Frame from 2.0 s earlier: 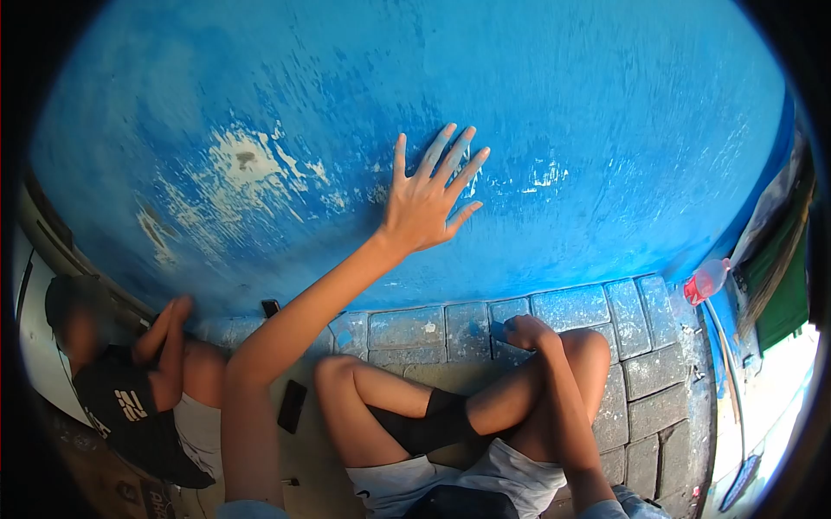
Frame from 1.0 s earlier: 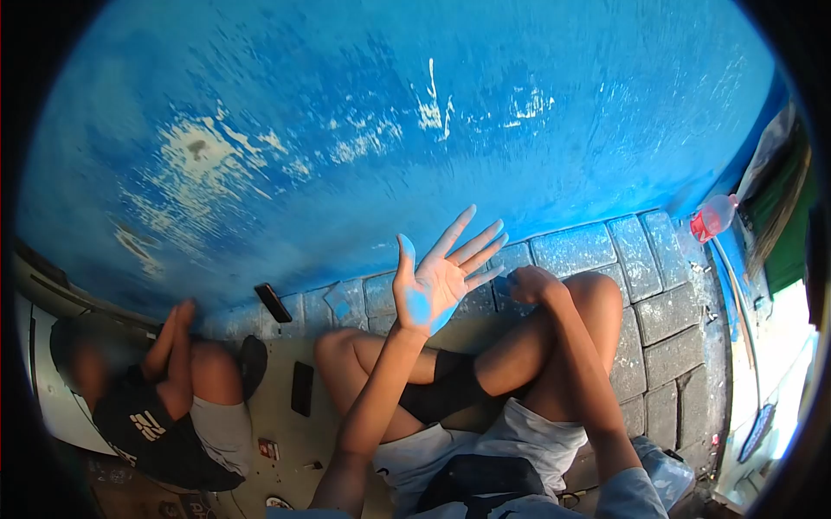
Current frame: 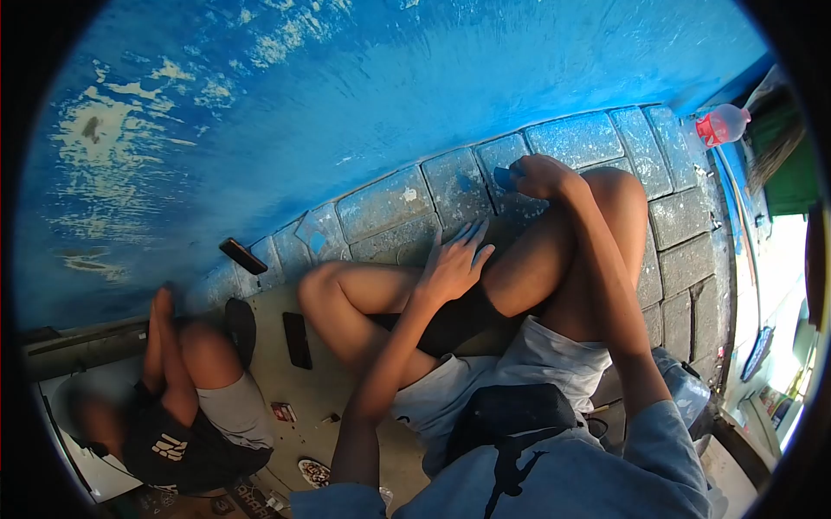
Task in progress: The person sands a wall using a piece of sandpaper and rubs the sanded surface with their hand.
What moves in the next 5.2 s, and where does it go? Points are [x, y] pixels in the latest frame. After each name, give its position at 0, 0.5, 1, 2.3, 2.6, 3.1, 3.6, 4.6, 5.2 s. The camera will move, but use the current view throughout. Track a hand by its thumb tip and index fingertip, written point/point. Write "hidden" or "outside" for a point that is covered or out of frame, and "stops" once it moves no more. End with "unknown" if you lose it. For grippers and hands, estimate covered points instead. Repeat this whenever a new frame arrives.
blue-dusted sandpaper piece: [505, 178] [505, 177] [503, 177] [395, 184] [342, 170] [350, 160] [323, 159] [345, 161] [363, 153]
left hand: [489, 249]/[480, 221] [475, 249]/[466, 223] [468, 248]/[454, 231] [364, 181]/[379, 181] [321, 164]/[331, 164] [357, 160]/[354, 159] [326, 157]/[330, 158] [349, 156]/[358, 166] [367, 149]/[373, 158]
right hand: [513, 179]/[516, 175] [515, 179]/[520, 178] [513, 178]/[517, 178] [498, 179]/[500, 172] [495, 183]/[497, 177] [493, 186]/[496, 181] [491, 194]/[500, 193] [463, 222]/[473, 214] [460, 220]/[466, 211]

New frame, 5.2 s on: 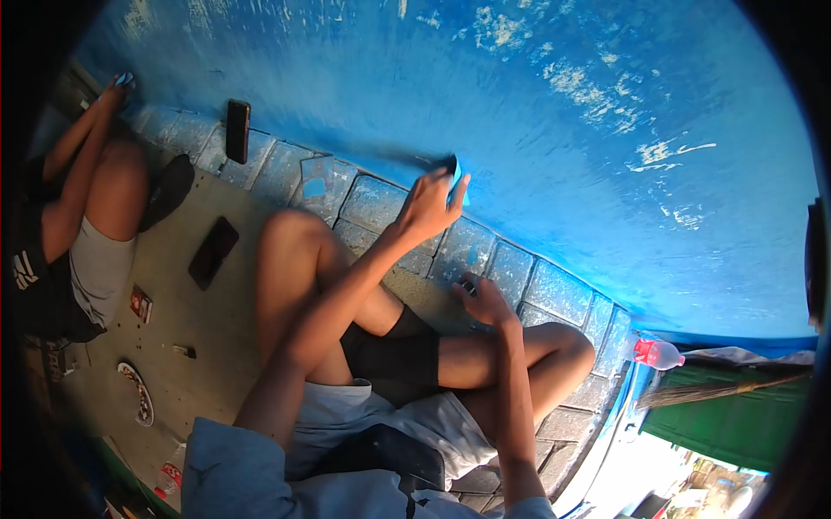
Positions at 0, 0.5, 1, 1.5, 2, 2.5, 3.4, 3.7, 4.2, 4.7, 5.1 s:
blue-dusted sandpaper piece: [456, 178] [466, 166] [462, 167] [459, 186] [468, 190] [475, 180] [491, 172] [480, 200] [483, 195] [472, 175] [445, 163]
left hand: [466, 180]/[456, 188] [474, 173]/[460, 183] [472, 173]/[461, 182] [467, 192]/[458, 198] [474, 196]/[468, 199] [483, 191]/[474, 193] [503, 183]/[496, 185] [486, 212]/[477, 211] [493, 210]/[477, 214] [482, 190]/[469, 194] [453, 173]/[443, 180]

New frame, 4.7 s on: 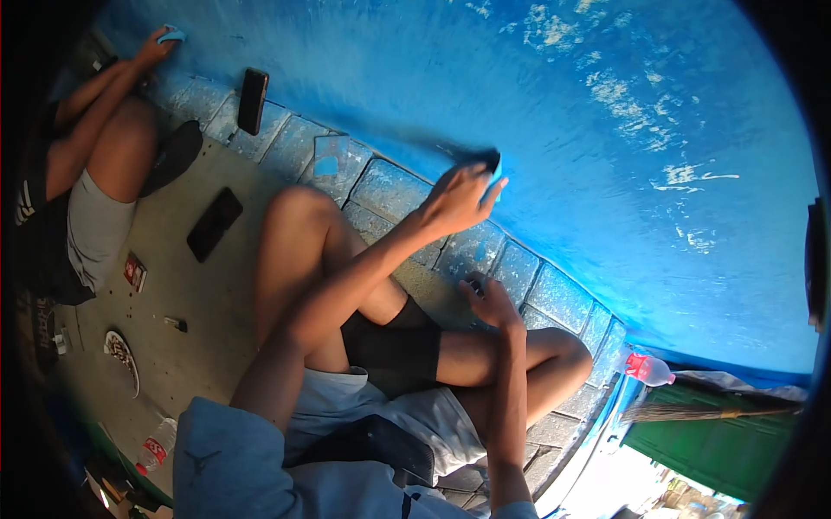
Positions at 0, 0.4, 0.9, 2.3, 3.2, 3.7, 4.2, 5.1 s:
blue-dusted sandpaper piece: [493, 171] [468, 156] [461, 146] [442, 168] [444, 172] [434, 170] [437, 174] [445, 174]
left hand: [502, 188]/[488, 190] [476, 167]/[464, 173] [471, 147]/[458, 154] [449, 165]/[437, 163] [450, 166]/[437, 170] [447, 160]/[438, 161] [441, 166]/[429, 165] [453, 169]/[442, 167]
right hand: [464, 284]/[468, 283] [463, 283]/[469, 280] [463, 288]/[468, 284] [492, 267]/[493, 269] [495, 270]/[495, 276] [486, 267]/[488, 270] [498, 272]/[501, 277] [477, 267]/[484, 268]

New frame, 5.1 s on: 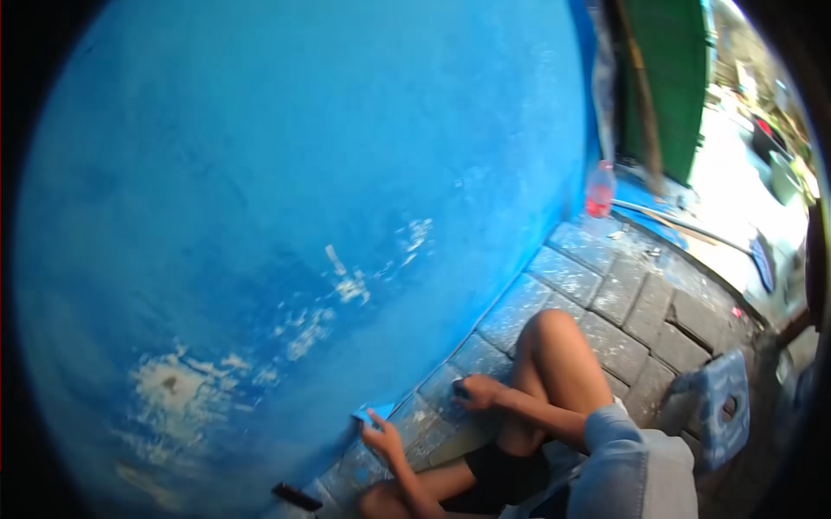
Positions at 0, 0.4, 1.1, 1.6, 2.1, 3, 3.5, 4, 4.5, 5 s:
blue-dusted sandpaper piece: [374, 414] [376, 416] [368, 411] [362, 412] [346, 418] [368, 409] [374, 406] [370, 405] stops
left hand: [369, 411]/[370, 413] [370, 413]/[371, 414] [364, 409]/[367, 412] [360, 409]/[364, 411] [345, 416]/[350, 417] [368, 406]/[373, 407] [371, 402]/[375, 405] [369, 401]/[374, 405] stops
right hand: [453, 402]/[459, 393] [454, 394]/[463, 389] [449, 398]/[456, 394] [451, 410]/[461, 404] [465, 414]/[474, 405] stops

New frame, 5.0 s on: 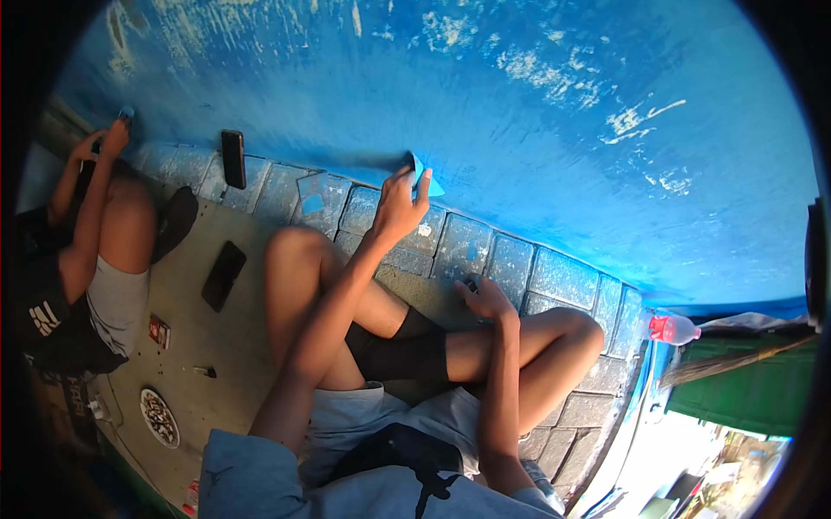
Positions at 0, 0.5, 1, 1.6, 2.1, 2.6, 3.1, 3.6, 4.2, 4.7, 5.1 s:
blue-dusted sandpaper piece: [423, 175] [422, 186] [421, 186] [424, 192] [427, 192] [430, 194] [432, 196] [429, 186] [428, 180] [440, 177] [443, 173]
left hand: [430, 173]/[426, 180] [430, 185]/[422, 193] [427, 180]/[413, 201] [428, 186]/[414, 207] [431, 188]/[418, 204] [437, 191]/[418, 209] [440, 192]/[421, 210] [436, 186]/[421, 202] [433, 179]/[424, 188] [444, 178]/[437, 187] [447, 176]/[444, 183]

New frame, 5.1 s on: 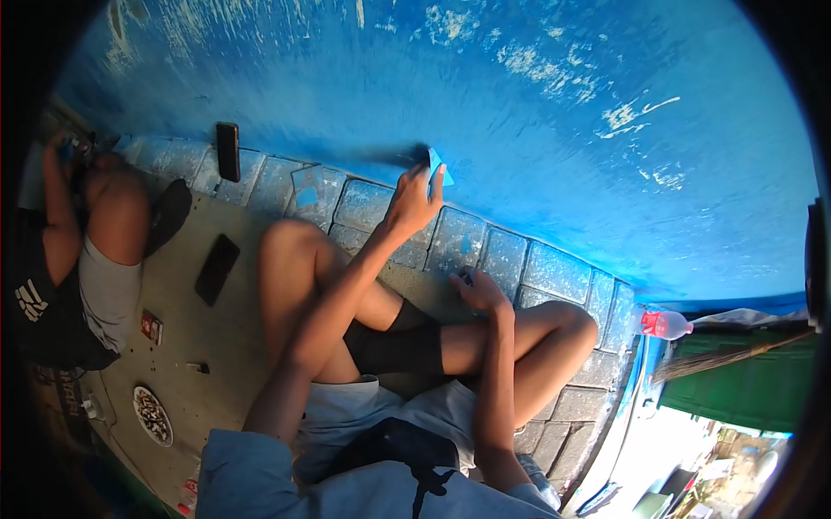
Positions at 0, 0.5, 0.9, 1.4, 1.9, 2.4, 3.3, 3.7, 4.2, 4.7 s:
blue-dusted sandpaper piece: [439, 166] [441, 168] [433, 180] [430, 178] [419, 171] [421, 170] [427, 172] [431, 166] [428, 165] [435, 173]
left hand: [443, 169]/[440, 175] [446, 172]/[443, 177] [443, 183]/[436, 186] [435, 182]/[431, 186] [425, 176]/[420, 185] [426, 177]/[422, 176] [438, 179]/[434, 180] [433, 181]/[430, 179] [434, 174]/[432, 174] [441, 181]/[436, 183]

